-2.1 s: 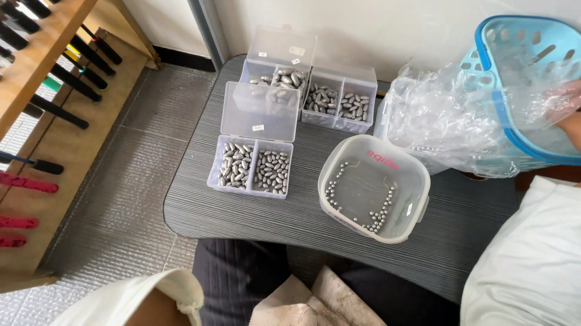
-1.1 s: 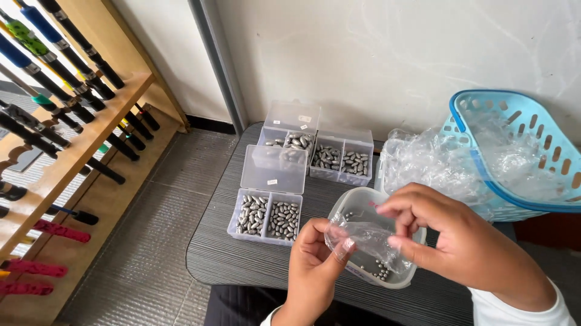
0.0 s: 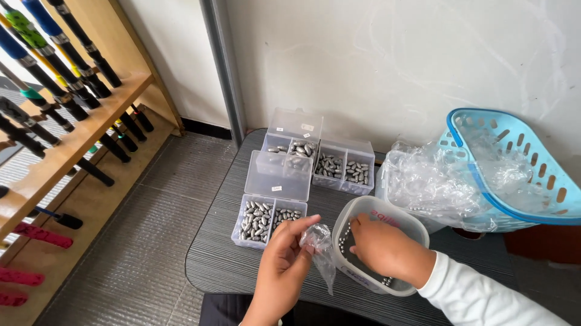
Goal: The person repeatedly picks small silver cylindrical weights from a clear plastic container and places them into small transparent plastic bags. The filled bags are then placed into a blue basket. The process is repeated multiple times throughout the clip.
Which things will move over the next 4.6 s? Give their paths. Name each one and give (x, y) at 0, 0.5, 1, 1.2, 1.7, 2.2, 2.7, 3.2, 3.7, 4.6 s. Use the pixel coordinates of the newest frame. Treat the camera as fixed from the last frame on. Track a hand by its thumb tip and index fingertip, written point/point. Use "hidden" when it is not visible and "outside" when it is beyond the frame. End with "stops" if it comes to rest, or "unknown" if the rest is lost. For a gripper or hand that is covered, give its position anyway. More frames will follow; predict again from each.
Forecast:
small clear plastic bag: (320, 252) (311, 259) (306, 271) (308, 273) (325, 267) (330, 264) (347, 273) (350, 278) (349, 278) (355, 280)
left hand: (309, 246)/(318, 217) (300, 248)/(317, 237) (301, 246)/(307, 255) (303, 250)/(303, 259) (311, 263)/(324, 262) (313, 264)/(338, 252) (345, 278)/(355, 259) (338, 279)/(357, 256) (341, 270)/(357, 256) (347, 286)/(364, 263)
right hand: (351, 250)/(356, 228) (359, 280)/(328, 249) (360, 273)/(353, 274) (367, 271)/(356, 274) (357, 255)/(349, 257) (367, 261)/(358, 264) (375, 236)/(361, 240) (364, 244)/(363, 239) (368, 248)/(359, 252) (373, 244)/(365, 249)

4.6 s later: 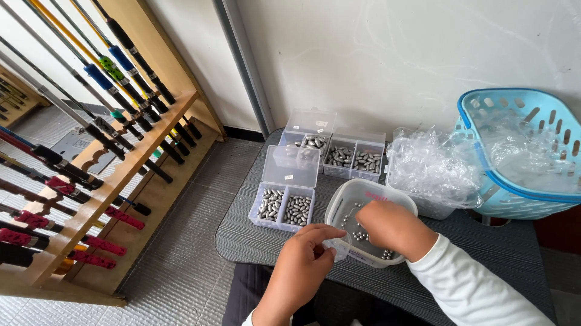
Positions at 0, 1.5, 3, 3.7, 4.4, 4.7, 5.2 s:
left hand: (329, 253)/(346, 235) (326, 252)/(335, 232) (327, 255)/(343, 235) (325, 255)/(340, 233) stops
right hand: (378, 229)/(371, 234) (335, 241)/(332, 228) (367, 214)/(370, 221) (345, 233)/(340, 230) (378, 231)/(369, 230) (376, 234)/(370, 235) (336, 240)/(333, 230)

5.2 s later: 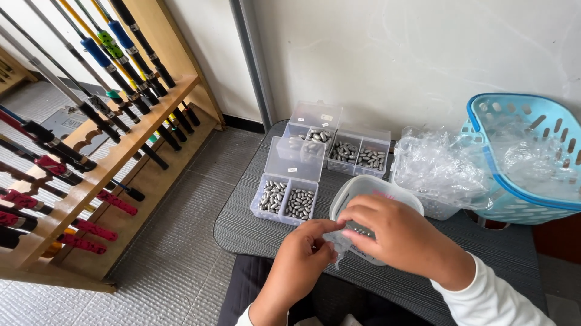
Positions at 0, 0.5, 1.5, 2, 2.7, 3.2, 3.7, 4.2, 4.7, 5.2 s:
small clear plastic bag: (338, 245) (336, 242) (333, 243) (336, 243) (339, 246) (336, 245) (335, 246) (336, 246) (370, 236) outside
left hand: (328, 247)/(345, 224) (323, 245)/(343, 225) (324, 246)/(341, 225) (327, 245)/(344, 223) (327, 252)/(343, 229) (326, 249)/(342, 227) (325, 247)/(342, 225) (327, 251)/(345, 226) (352, 233)/(365, 215) (470, 223)/(478, 225)
right hand: (343, 235)/(340, 225) (373, 250)/(358, 250) (345, 221)/(343, 209) (385, 232)/(375, 231) (355, 237)/(341, 231) (351, 236)/(338, 227) (383, 241)/(381, 237) (342, 239)/(344, 238) (359, 228)/(361, 228) outside

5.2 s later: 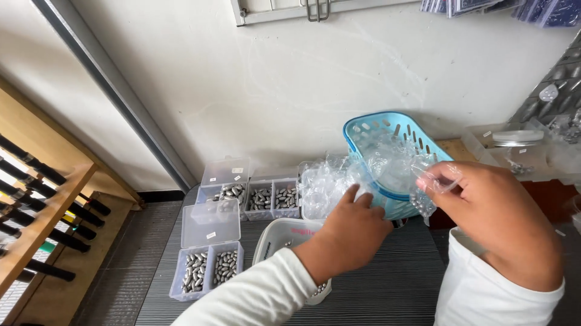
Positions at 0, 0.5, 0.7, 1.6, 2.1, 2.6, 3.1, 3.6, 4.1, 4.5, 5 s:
small clear plastic bag: (430, 188) (371, 189) (353, 182) (366, 187) hidden hidden hidden hidden hidden hidden hidden
small clear plastic bag: hidden hidden hidden hidden hidden (398, 150) (294, 244) (282, 233) (273, 245) (275, 232) (258, 233)
left hand: (370, 235)/(378, 234) (335, 197)/(342, 194) (326, 198)/(330, 197) (376, 239)/(372, 230) (376, 247)/(356, 221) (358, 298)/(367, 257) (289, 240)/(278, 243) (269, 249)/(253, 244) (242, 251)/(222, 248) (254, 249)/(231, 259) (232, 256)/(230, 253)
right hand: (424, 186)/(422, 191) (374, 182)/(372, 186) (359, 183)/(365, 193) (371, 188)/(371, 193) (407, 158)/(407, 147) (412, 150)/(405, 151) (311, 263)/(291, 256) (309, 215)/(303, 211) (309, 229)/(288, 239) (310, 228)/(285, 203) (299, 238)/(276, 203)

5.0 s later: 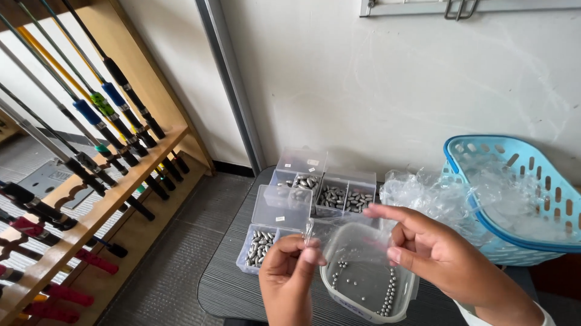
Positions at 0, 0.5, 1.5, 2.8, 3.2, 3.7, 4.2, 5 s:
small clear plastic bag: (345, 234) (282, 220) (332, 250) (310, 277) (310, 276) (307, 277) (303, 277) (322, 277)
left hand: (316, 250)/(313, 246) (261, 241)/(261, 250) (316, 256)/(331, 239) (309, 291)/(316, 265) (304, 284)/(319, 269) (301, 287)/(314, 263) (297, 276)/(305, 260) (312, 286)/(324, 266)
right hand: (389, 252)/(368, 208) (358, 294)/(343, 269) (356, 245)/(350, 242) (369, 264)/(365, 254) (313, 281)/(312, 276) (349, 279)/(341, 252) (371, 287)/(365, 282) (378, 284)/(367, 289)

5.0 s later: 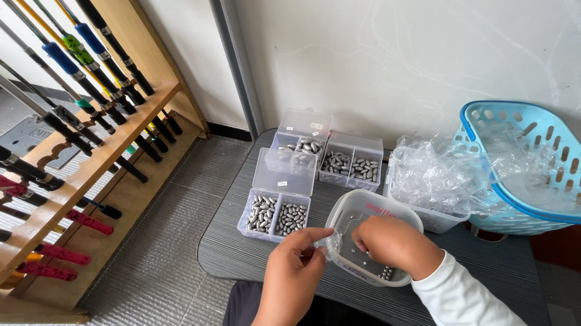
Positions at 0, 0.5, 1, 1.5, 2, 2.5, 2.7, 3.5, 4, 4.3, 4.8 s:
small clear plastic bag: (330, 244) (322, 247) (319, 248) (322, 250) stops
left hand: (321, 252)/(333, 232) (321, 255)/(330, 231) (314, 257)/(323, 234) (320, 260)/(327, 236) (319, 263)/(328, 236) (321, 263)/(329, 238) (321, 261)/(326, 235) (320, 261)/(323, 235) (319, 259)/(324, 236) (319, 262)/(325, 238) (314, 263)/(321, 237)
right hand: (381, 249)/(369, 254) (330, 243)/(324, 232) (370, 255)/(355, 225) (380, 253)/(371, 258) (332, 256)/(329, 247) (362, 242)/(356, 234) (380, 248)/(381, 250) (350, 238)/(352, 236) (390, 252)/(387, 258) (352, 227)/(346, 220) (346, 228)/(346, 217)

